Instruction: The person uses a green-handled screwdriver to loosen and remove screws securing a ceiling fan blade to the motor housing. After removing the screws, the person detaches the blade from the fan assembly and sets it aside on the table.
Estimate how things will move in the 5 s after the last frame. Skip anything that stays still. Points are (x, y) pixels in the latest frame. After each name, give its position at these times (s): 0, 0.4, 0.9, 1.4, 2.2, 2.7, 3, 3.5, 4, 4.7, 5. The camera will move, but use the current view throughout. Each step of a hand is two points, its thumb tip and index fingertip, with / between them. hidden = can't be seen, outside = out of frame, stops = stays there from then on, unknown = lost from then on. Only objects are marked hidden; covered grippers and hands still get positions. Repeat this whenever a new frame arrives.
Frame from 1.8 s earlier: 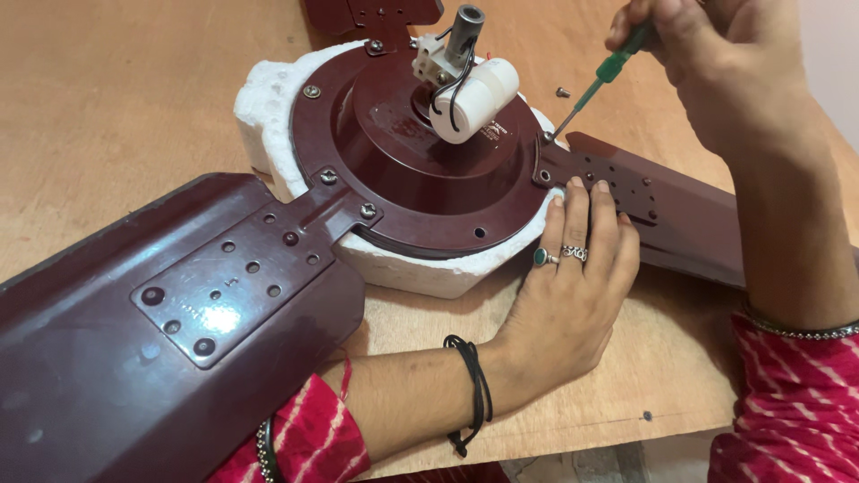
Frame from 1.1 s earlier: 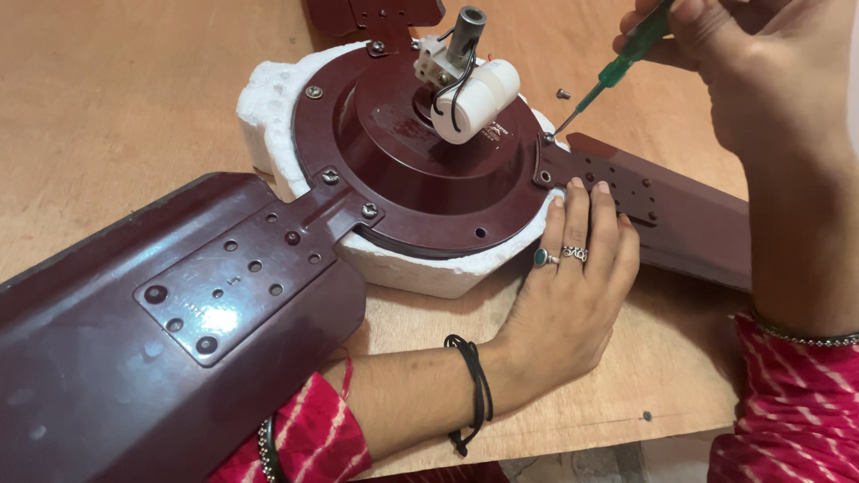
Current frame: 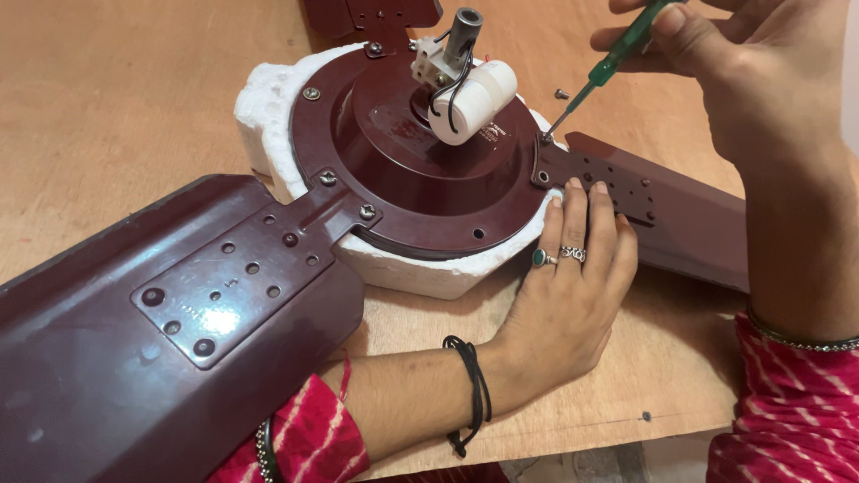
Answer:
right hand: (666, 11)/outside (654, 36)/(661, 16) (649, 34)/(654, 17) (660, 28)/(662, 14) (658, 31)/(660, 17) (659, 28)/(658, 18) (661, 24)/(662, 16) (660, 20)/(658, 12) (673, 28)/(671, 18) (674, 32)/(674, 16) (662, 35)/(665, 17)

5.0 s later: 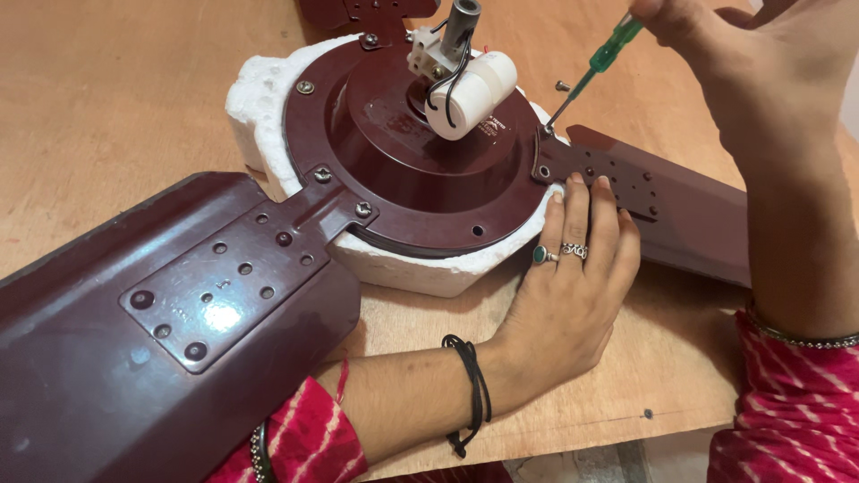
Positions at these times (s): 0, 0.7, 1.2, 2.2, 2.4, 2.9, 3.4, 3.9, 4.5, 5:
green-handled screwdriver: (605, 56) (601, 59) (609, 67) (628, 67) (618, 62) (617, 64) (608, 60) stops
right hand: (666, 24)/(668, 5) (661, 29)/(669, 4) (664, 24)/(666, 8) (635, 17)/(640, 14) (657, 4)/(629, 14) (681, 11)/(660, 21) (690, 7)/(668, 9) (704, 11)/(685, 6) outside (686, 3)/(675, 4)

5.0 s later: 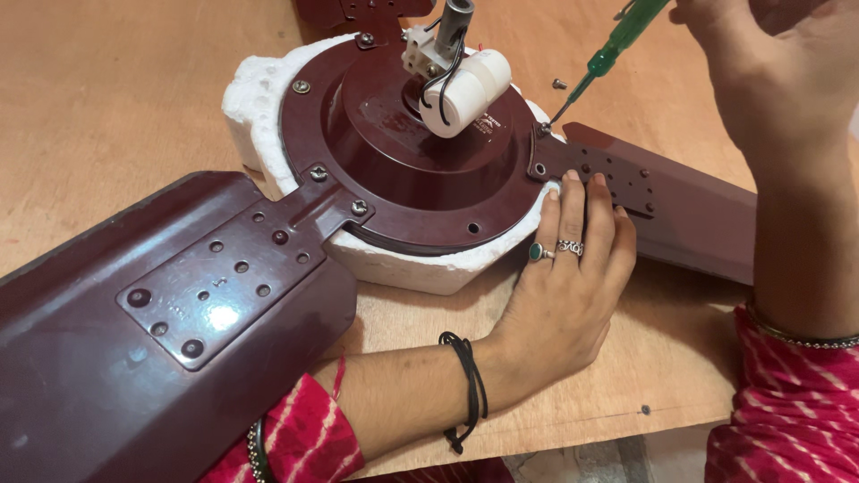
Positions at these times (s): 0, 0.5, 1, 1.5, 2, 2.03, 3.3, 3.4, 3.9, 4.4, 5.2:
green-handled screwdriver: (603, 60) (605, 58) (631, 97) (630, 99) (621, 77) (618, 78) (602, 65) (598, 66) stops
right hand: outside/(669, 1) (661, 10)/(649, 12) (644, 15)/(636, 20) (618, 62)/(648, 47) (622, 77)/(653, 53) (623, 75)/(656, 53) (649, 26)/(643, 23) (642, 28)/(630, 29) (664, 17)/(655, 26) (660, 0)/(649, 6) (674, 14)/(661, 19)

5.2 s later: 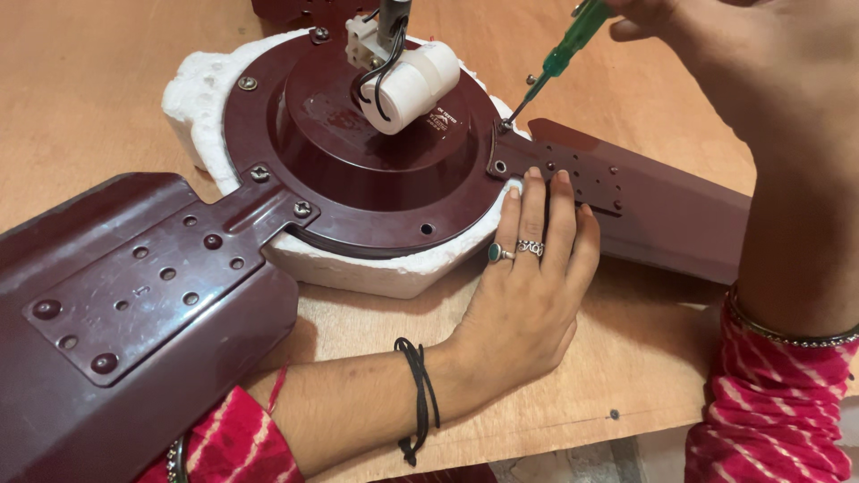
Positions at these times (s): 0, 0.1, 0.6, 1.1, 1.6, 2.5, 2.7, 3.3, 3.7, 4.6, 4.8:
right hand: (635, 4)/(622, 10) (637, 2)/(623, 8) (637, 4)/(621, 10) outside/(628, 1) outside/(624, 0) (635, 9)/(616, 11) outside (625, 2)/(604, 4) unknown

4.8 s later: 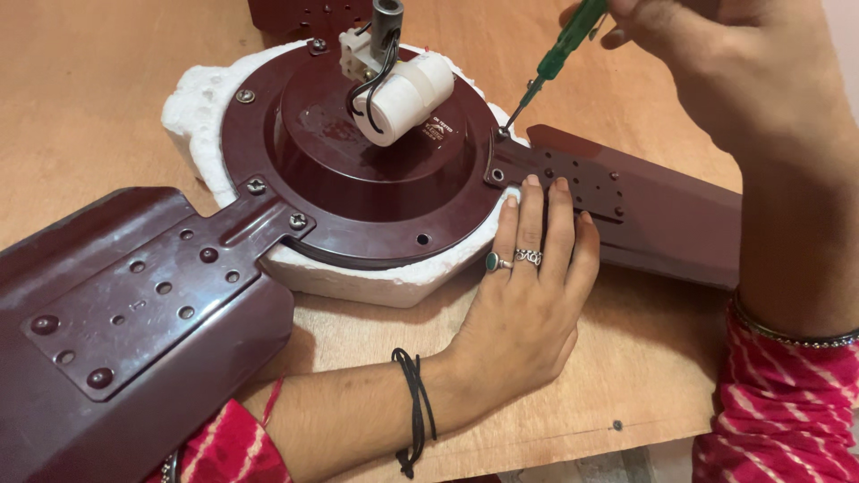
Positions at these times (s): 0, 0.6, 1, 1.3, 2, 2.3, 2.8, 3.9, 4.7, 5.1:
green-handled screwdriver: (552, 63) (558, 63) (556, 71) (554, 64) (548, 72) (551, 73) (595, 23) hidden hidden (550, 110)
right hand: (628, 6)/(614, 6) (617, 6)/(607, 7) (622, 7)/(597, 4) (595, 5)/(579, 6) (609, 8)/(597, 0) (636, 13)/(625, 17) (654, 18)/(654, 31) (515, 144)/(508, 119) (509, 142)/(508, 117) (528, 137)/(506, 110)

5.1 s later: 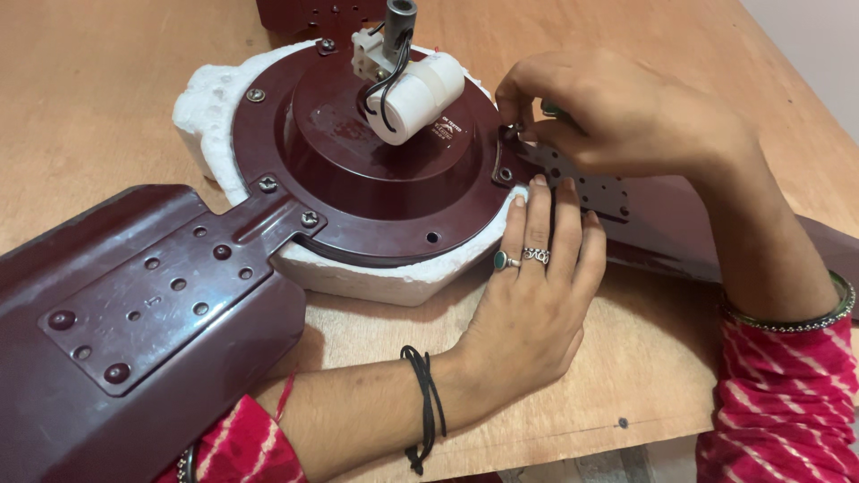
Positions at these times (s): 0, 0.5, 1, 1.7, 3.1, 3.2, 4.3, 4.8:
green-handled screwdriver: (553, 107) (562, 100) (575, 90) hidden hidden (618, 94) hidden hidden
small silver screw: (513, 129) (523, 122) (533, 115) hidden hidden hidden (549, 136) (549, 136)
maroon fan blade: (680, 225) (680, 225) (680, 225) (680, 225) (680, 225) (680, 225) (724, 118) (718, 158)
left hand: (573, 307)/(580, 219) (574, 308)/(582, 219) (572, 306)/(580, 217) (570, 305)/(580, 216) (571, 306)/(582, 216) (572, 308)/(582, 217) (562, 316)/(554, 261) (563, 317)/(557, 261)
right hand: (531, 134)/(509, 107) (508, 137)/(518, 107) (536, 123)/(534, 98) (584, 131)/(580, 125) (567, 125)/(573, 122) (574, 122)/(592, 125) (709, 25)/(711, 21) (656, 89)/(662, 76)

